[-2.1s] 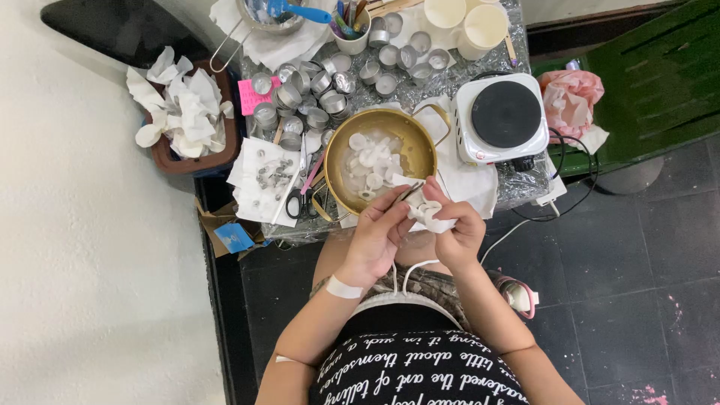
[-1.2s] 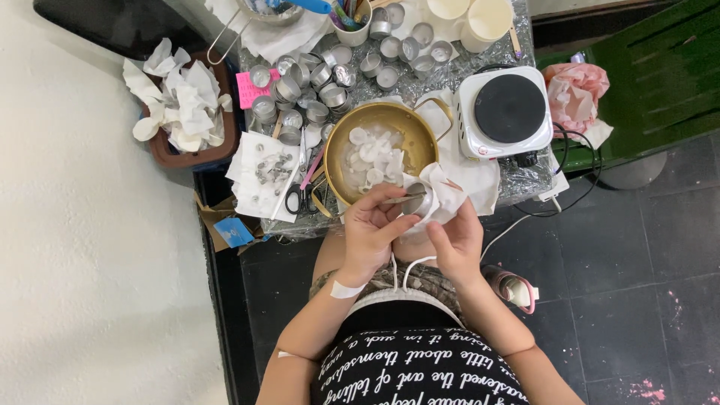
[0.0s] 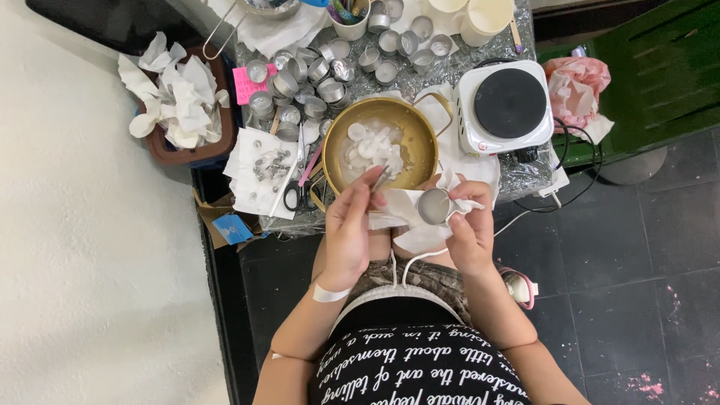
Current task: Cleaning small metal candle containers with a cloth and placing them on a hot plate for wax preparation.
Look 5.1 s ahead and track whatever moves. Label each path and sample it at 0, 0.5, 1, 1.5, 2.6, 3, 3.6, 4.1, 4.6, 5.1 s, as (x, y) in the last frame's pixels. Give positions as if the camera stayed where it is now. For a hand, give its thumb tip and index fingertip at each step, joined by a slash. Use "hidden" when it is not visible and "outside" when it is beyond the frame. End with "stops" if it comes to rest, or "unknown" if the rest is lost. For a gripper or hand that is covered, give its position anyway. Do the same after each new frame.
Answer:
small metal tealight cup: (434, 206) (440, 206) (436, 211) (428, 216) (423, 196) (410, 184) (505, 87) (519, 94) stops
small metal tealight cup: (378, 23) (378, 23) (378, 23) (378, 23) (378, 23) (378, 23) (378, 23) (378, 23) (378, 23) (396, 32)
white wiping tissue: (416, 222) (420, 226) (453, 210) (446, 208) (413, 214) (443, 212) (480, 208) (461, 81) (450, 115) (439, 151)
metal tweezers: (378, 180) (359, 188) (415, 222) (396, 233) (374, 187) (389, 188) (535, 55) (357, 170) (318, 179) (323, 179)
left hand: (363, 191)/(376, 172) (348, 201)/(365, 191) (437, 217)/(429, 208) (430, 217)/(402, 222) (431, 216)/(394, 209) (423, 200)/(405, 167) (512, 106)/(509, 68) (355, 186)/(372, 183) (321, 196)/(335, 199) (330, 182)/(344, 185)
right hand: (453, 217)/(454, 195) (461, 214)/(461, 178) (455, 222)/(458, 187) (450, 223)/(448, 195) (435, 218)/(444, 175) (478, 210)/(471, 210) (506, 194)/(499, 187) (443, 86)/(448, 80) (391, 40)/(395, 27) (381, 50)/(382, 13)

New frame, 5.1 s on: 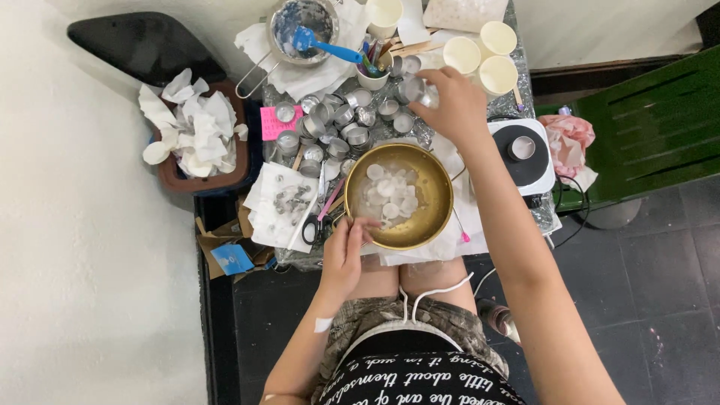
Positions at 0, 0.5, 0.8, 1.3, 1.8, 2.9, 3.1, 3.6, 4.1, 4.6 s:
small metal tealight cup: (428, 97) (426, 225) (442, 242) (448, 245) (465, 235) (466, 237) (468, 243) (462, 256) (457, 257) (452, 260)
white wiping tissue: (467, 210) (456, 245) (463, 262) (467, 265) (463, 298) (464, 292) (461, 295) (460, 301) stops
metal tweezers: (350, 223) (344, 241) (398, 245) (425, 274) (395, 210) (432, 255) (445, 268) (432, 251) (441, 270) (435, 271)
left hand: (357, 226)/(368, 229) (416, 247)/(403, 227) (429, 258)/(415, 247) (434, 266)/(419, 265) (389, 225)/(384, 224) (421, 263)/(433, 244) (438, 274)/(445, 258) (429, 263)/(436, 245) (431, 277)/(435, 261) (432, 278)/(434, 262)
right hand: (412, 110)/(418, 80) (425, 243)/(429, 203) (438, 256)/(445, 220) (441, 257)/(457, 224) (477, 251)/(451, 216) (479, 249)/(456, 216) (472, 255)/(464, 222) (464, 268)/(460, 231) (458, 275)/(456, 231) (450, 274)/(454, 235)

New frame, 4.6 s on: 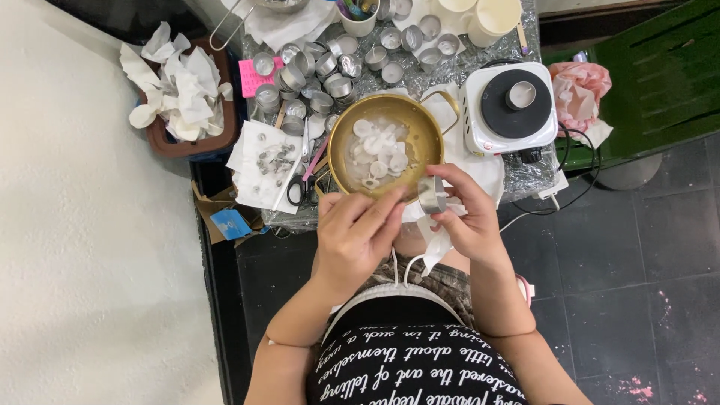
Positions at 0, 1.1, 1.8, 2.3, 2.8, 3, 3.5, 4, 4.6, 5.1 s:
small metal tealight cup: (431, 195) (437, 192) (431, 194) (426, 191) (427, 191) (429, 192) (427, 189) (426, 189) (429, 180) (427, 176)
metal tweezers: (405, 199) (384, 184) (399, 235) (394, 225) (382, 224) (382, 220) (399, 225) (366, 218) (398, 205) (406, 202)
left hand: (404, 208)/(403, 188) (381, 195)/(380, 180) (430, 216)/(393, 222) (420, 212)/(392, 217) (419, 216)/(389, 214) (411, 208)/(388, 209) (417, 208)/(399, 206) (402, 200)/(370, 209) (415, 199)/(398, 199) (414, 192)/(399, 190)
right hand: (430, 211)/(433, 170) (437, 208)/(436, 166) (433, 210)/(433, 170) (426, 208)/(431, 167) (428, 207)/(428, 169) (431, 208)/(431, 168) (425, 202)/(431, 165) (425, 202)/(431, 165) (424, 199)/(431, 159) (422, 192)/(428, 153)

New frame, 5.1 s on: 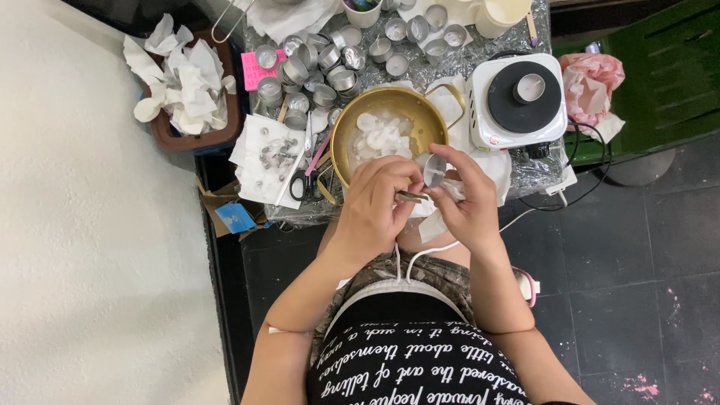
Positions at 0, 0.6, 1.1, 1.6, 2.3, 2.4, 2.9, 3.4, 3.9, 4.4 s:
small metal tealight cup: (433, 171) (428, 170) (427, 172) (423, 169) (421, 171) (419, 175) (418, 190) (420, 192) (427, 174) (427, 172)
white wiping tissue: (436, 220) (435, 214) (435, 214) (435, 212) (435, 207) (435, 207) (437, 213) (441, 213) (449, 208) (444, 224)
metal tweezers: (411, 197) (385, 189) (386, 189) (361, 182) (368, 183) (371, 182) (389, 186) (370, 184) (374, 164) (369, 185)
left hand: (419, 187)/(404, 185) (413, 183)/(386, 181) (412, 184)/(390, 178) (399, 184)/(374, 183) (403, 177)/(377, 184) (403, 181)/(385, 181) (409, 184)/(391, 175) (404, 199)/(381, 190) (389, 164)/(380, 150) (410, 184)/(375, 190)
right hand: (427, 186)/(434, 147) (424, 187)/(435, 146) (422, 186)/(432, 147) (418, 184)/(431, 146) (418, 186)/(430, 153) (416, 190)/(429, 158) (415, 202)/(420, 171) (418, 207)/(425, 173) (419, 196)/(432, 152) (426, 193)/(424, 150)

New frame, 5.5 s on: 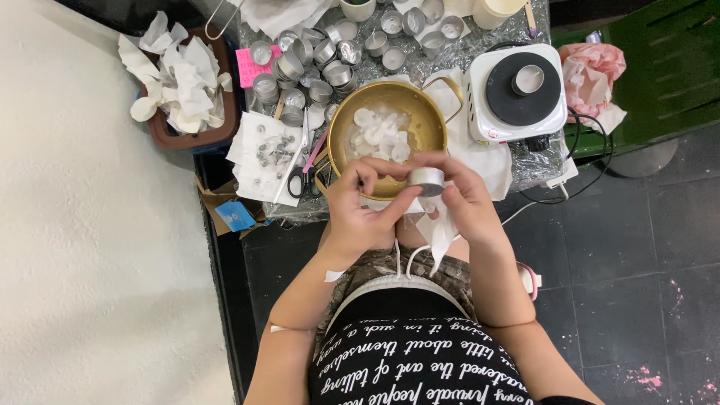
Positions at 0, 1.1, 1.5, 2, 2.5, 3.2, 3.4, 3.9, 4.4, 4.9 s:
small metal tealight cup: (425, 181) (426, 192) (431, 210) (425, 208) (432, 212) (423, 195) (423, 194) (422, 190) (414, 182) (409, 175)
white wiping tissue: (439, 228) (444, 232) (449, 249) (447, 231) (451, 225) (446, 213) (447, 213) (447, 215) (441, 211) (443, 167)
metal tweezers: (361, 183) (378, 163) (380, 180) (375, 200) (382, 214) (381, 204) (379, 195) (377, 190) (371, 177) (361, 168)
left hand: (416, 191)/(376, 191) (404, 189)/(390, 189) (416, 210)/(391, 205) (418, 218)/(387, 209) (435, 230)/(393, 216) (421, 210)/(388, 209) (419, 210)/(388, 207) (416, 209)/(384, 200) (403, 200)/(376, 198) (413, 198)/(375, 181)
right hand: (447, 183)/(414, 170) (440, 194)/(452, 188) (450, 201)/(454, 200) (445, 200)/(447, 190) (446, 197)/(451, 190) (428, 208)/(444, 178) (434, 198)/(446, 178) (439, 197)/(450, 186) (433, 180)/(443, 175) (431, 147)/(434, 136)

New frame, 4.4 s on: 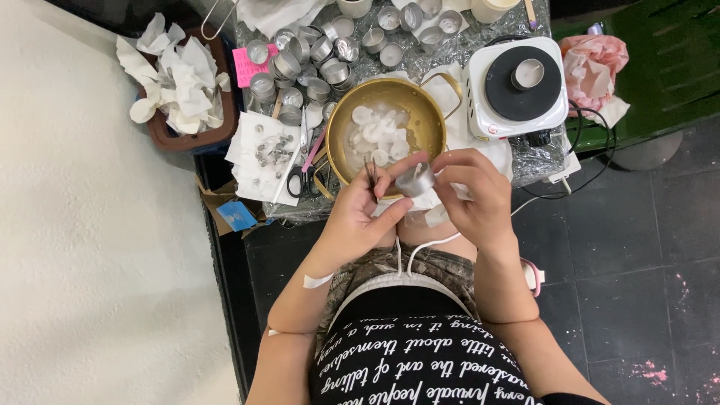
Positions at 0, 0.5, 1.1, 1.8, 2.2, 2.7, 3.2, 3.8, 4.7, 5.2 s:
small metal tealight cup: (415, 180) (410, 173) (400, 176) (399, 174) (397, 173) (393, 168) (394, 169) (397, 173) (391, 166) (406, 166)
white wiping tissue: (442, 209) (444, 164) (435, 210) (431, 211) (433, 212) (436, 202) (438, 216) (434, 226) (431, 156) (425, 173)
metal tweezers: (371, 175) (361, 167) (357, 165) (347, 170) (348, 173) (344, 170) (344, 168) (369, 183) (345, 178) (370, 182)
left hand: (404, 199)/(376, 197) (414, 197)/(375, 180) (420, 197)/(371, 175) (411, 195)/(365, 181) (412, 191)/(364, 181) (406, 188)/(360, 177) (407, 188)/(360, 177) (404, 193)/(369, 178) (391, 184)/(362, 178) (408, 183)/(375, 181)
right hand: (434, 178)/(444, 173) (432, 144)/(435, 133) (423, 185)/(432, 174) (417, 188)/(429, 178) (415, 188)/(422, 177) (420, 169)/(431, 165) (423, 183)/(422, 175) (410, 191)/(407, 188) (419, 161)/(418, 128) (422, 170)/(416, 137)

